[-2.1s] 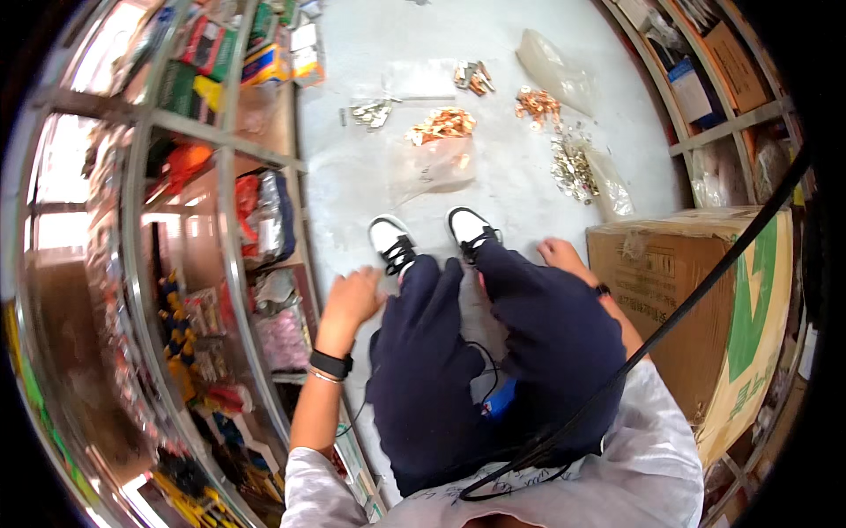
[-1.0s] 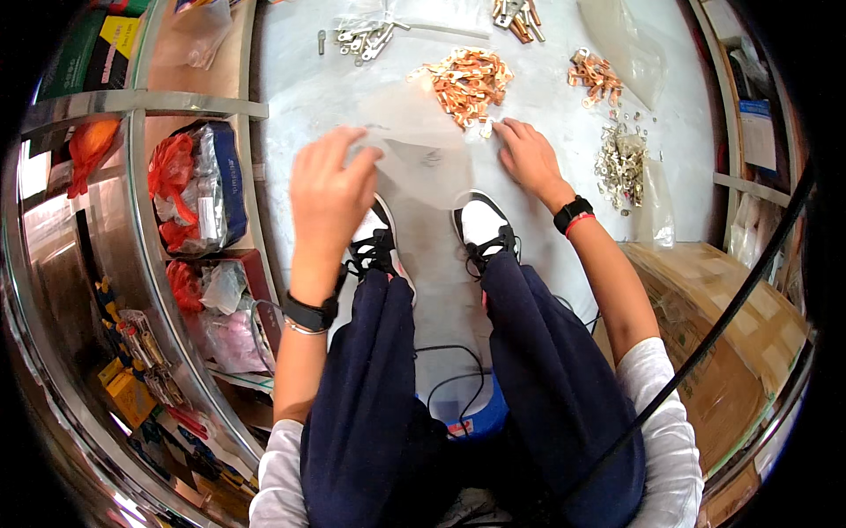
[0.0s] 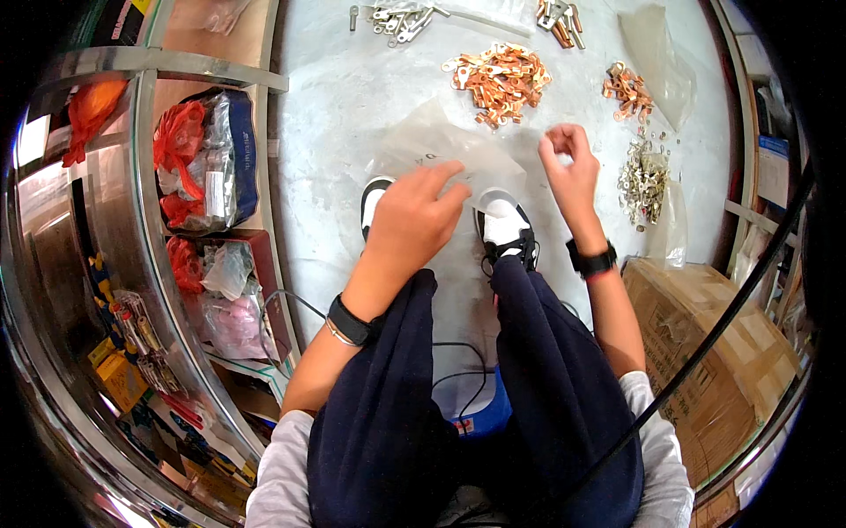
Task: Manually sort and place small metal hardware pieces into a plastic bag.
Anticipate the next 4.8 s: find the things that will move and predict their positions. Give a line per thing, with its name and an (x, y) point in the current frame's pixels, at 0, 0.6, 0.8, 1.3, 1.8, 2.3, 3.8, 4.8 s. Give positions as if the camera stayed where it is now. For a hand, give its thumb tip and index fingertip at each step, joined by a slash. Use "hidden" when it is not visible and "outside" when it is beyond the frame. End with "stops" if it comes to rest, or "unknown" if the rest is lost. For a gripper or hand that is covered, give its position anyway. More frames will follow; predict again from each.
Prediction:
clear plastic bag with handwriting: (447, 152) (433, 138) (436, 140) (483, 175) (505, 212) (504, 190) (471, 165) (463, 163)
left hand: (451, 201)/(462, 191) (443, 165)/(446, 147) (365, 111)/(346, 110) (417, 127)/(417, 134) (445, 157)/(439, 161) (448, 149)/(440, 153) (411, 143)/(410, 176) (395, 157)/(394, 179)
right hand: (546, 139)/(553, 134) (496, 178)/(494, 170) (487, 168)/(480, 166) (468, 198)/(451, 173) (454, 228)/(456, 222) (479, 170)/(475, 141) (499, 178)/(487, 168) (506, 119)/(515, 109)

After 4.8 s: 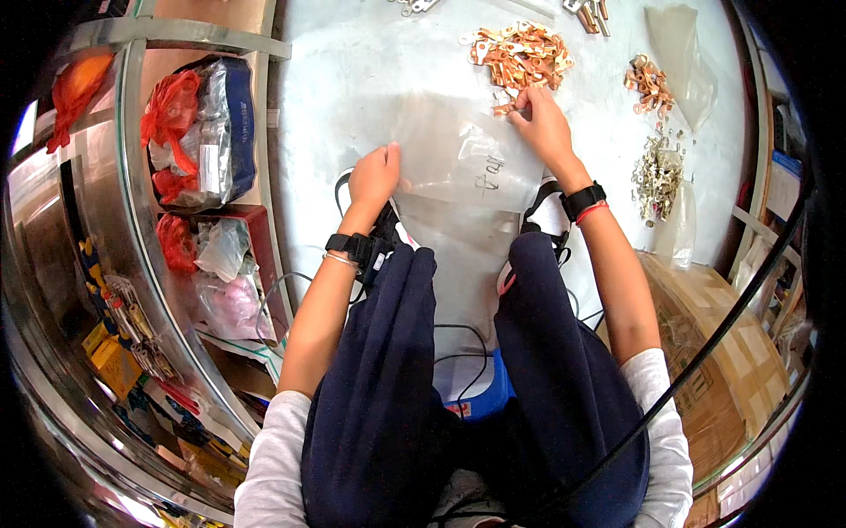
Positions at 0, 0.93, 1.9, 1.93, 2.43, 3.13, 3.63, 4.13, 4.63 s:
copper cable lug: (502, 110) (494, 99) (499, 100) (499, 100) (497, 101) (492, 101) (484, 105) (520, 105) (532, 206)
right hand: (514, 114)/(524, 104) (501, 108)/(508, 115) (492, 110)/(510, 114) (492, 110)/(510, 114) (496, 108)/(509, 113) (495, 111)/(504, 111) (488, 113)/(499, 112) (525, 113)/(533, 119) (542, 208)/(548, 212)

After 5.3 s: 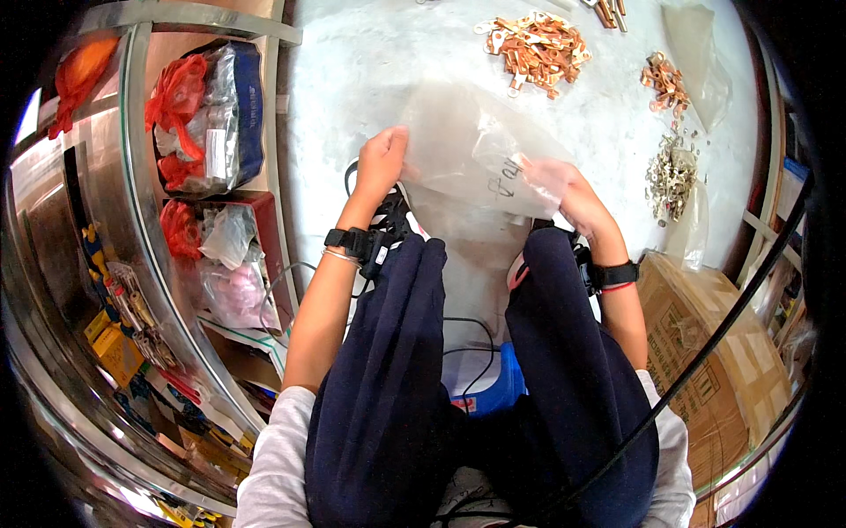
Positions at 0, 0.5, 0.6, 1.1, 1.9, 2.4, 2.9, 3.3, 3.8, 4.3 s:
clear plastic bag with handwriting: (484, 150) (522, 169) (519, 173) (512, 180) (511, 182) (512, 182) (480, 146) (479, 166) (480, 156) (487, 154)
copper cable lug: (411, 172) (444, 181) (445, 183) (440, 194) hidden hidden hidden hidden hidden hidden
copper cable lug: (524, 162) (470, 163) (466, 164) (452, 178) hidden hidden hidden hidden hidden hidden
copper cable lug: hidden hidden hidden hidden (551, 91) (551, 91) (551, 91) (548, 93) (576, 180) (518, 162)
left hand: (404, 127)/(409, 144) (443, 130)/(453, 152) (444, 132)/(455, 151) (453, 138)/(456, 163) (453, 135)/(447, 167) (446, 142)/(440, 165) (400, 134)/(408, 159) (404, 138)/(411, 164) (399, 135)/(409, 159) (409, 135)/(417, 158)
right hand: (532, 182)/(522, 178) (487, 183)/(483, 169) (479, 172)/(480, 173) (461, 179)/(465, 176) (455, 173)/(456, 163) (456, 179)/(451, 164) (561, 126)/(560, 120) (548, 103)/(555, 97) (577, 177)/(575, 169) (527, 174)/(509, 157)

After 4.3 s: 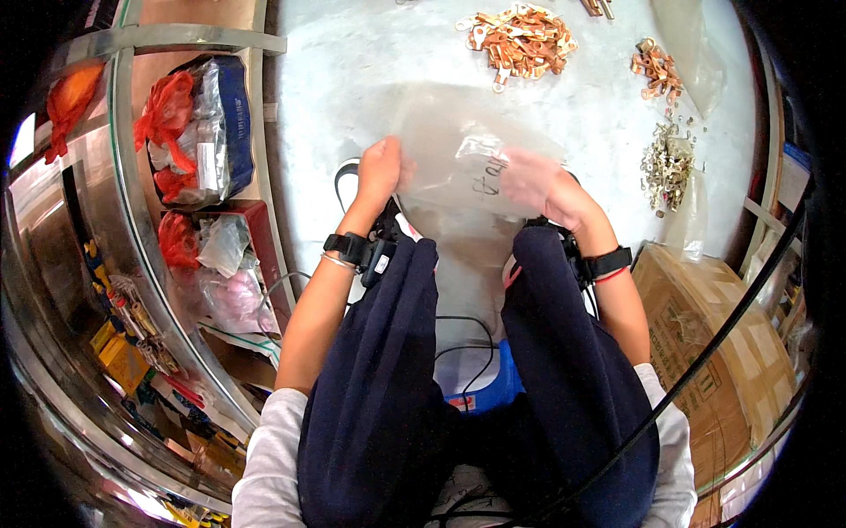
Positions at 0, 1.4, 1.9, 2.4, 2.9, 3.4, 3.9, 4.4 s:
copper cable lug: (504, 158) (419, 156) stops
right hand: (515, 170)/(496, 154) (550, 135)/(536, 126) (567, 80)/(559, 60) (563, 78)/(568, 79) (578, 66)/(574, 64) (569, 73)/(561, 69) (570, 83)/(562, 70) (564, 86)/(564, 80)

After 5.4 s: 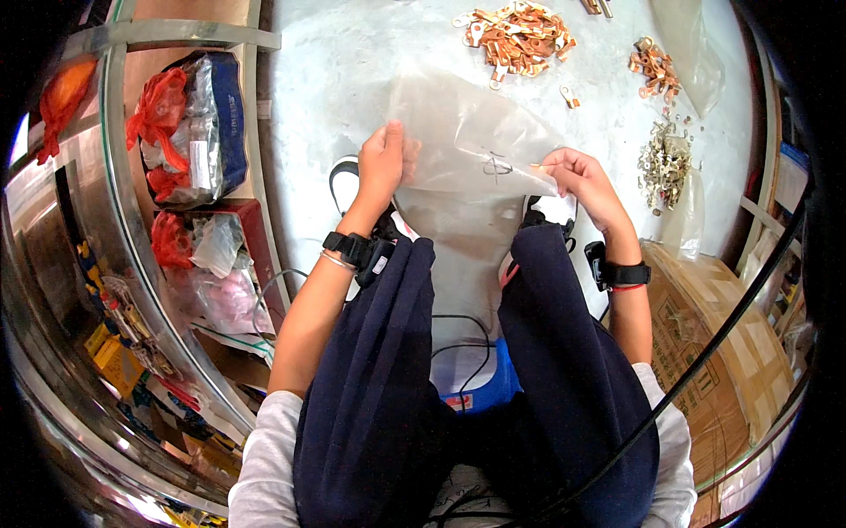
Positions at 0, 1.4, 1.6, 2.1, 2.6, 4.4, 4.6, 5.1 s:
clear plastic bag with handwriting: (473, 137) (504, 171) (504, 171) (474, 139) (477, 139) (491, 152) (491, 152) (486, 148)
copper cable lug: (541, 165) (451, 152) (440, 149) (415, 141) (418, 142) (433, 145) (433, 147) hidden
copper cable lug: (570, 96) (570, 96) (570, 96) (570, 96) (566, 100) (475, 127) (456, 128) (434, 130)
left hand: (396, 120)/(412, 140) (438, 137)/(446, 162) (441, 138)/(448, 160) (408, 122)/(415, 145) (408, 121)/(416, 144) (416, 121)/(433, 144) (418, 122)/(433, 145) (442, 133)/(438, 142)
right hand: (550, 173)/(543, 168) (471, 158)/(462, 150) (472, 161)/(456, 153) (537, 149)/(526, 140) (563, 102)/(571, 90) (493, 153)/(473, 137) (479, 154)/(463, 131) (453, 147)/(449, 135)

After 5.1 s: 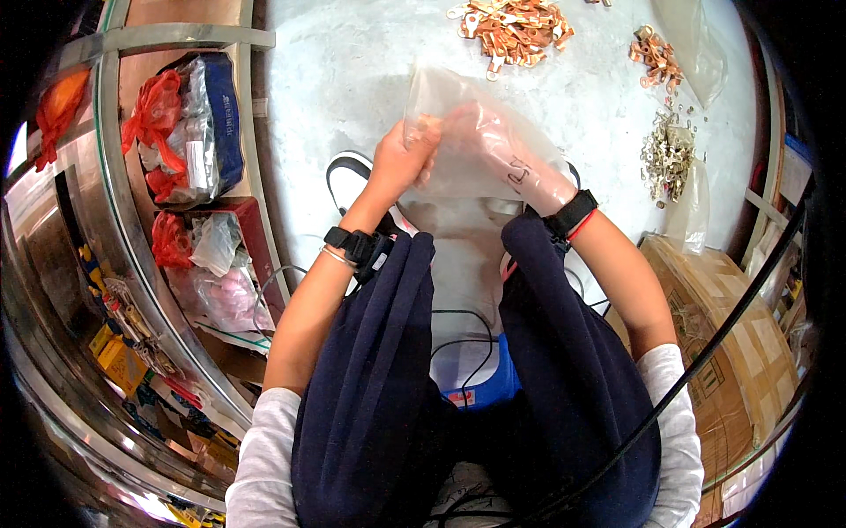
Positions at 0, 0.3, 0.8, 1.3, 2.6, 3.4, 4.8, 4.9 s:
left hand: (438, 126)/(435, 135) (441, 131)/(425, 127) (425, 117)/(420, 134) (414, 117)/(424, 128) (424, 121)/(435, 129) (415, 139)/(407, 123) (451, 162)/(435, 107) (455, 164)/(439, 110)
right hand: (451, 140)/(446, 128) (451, 116)/(447, 115) (447, 122)/(435, 121) (437, 127)/(439, 134) (442, 123)/(437, 125) (451, 127)/(445, 124) (455, 139)/(447, 120) (459, 138)/(450, 123)

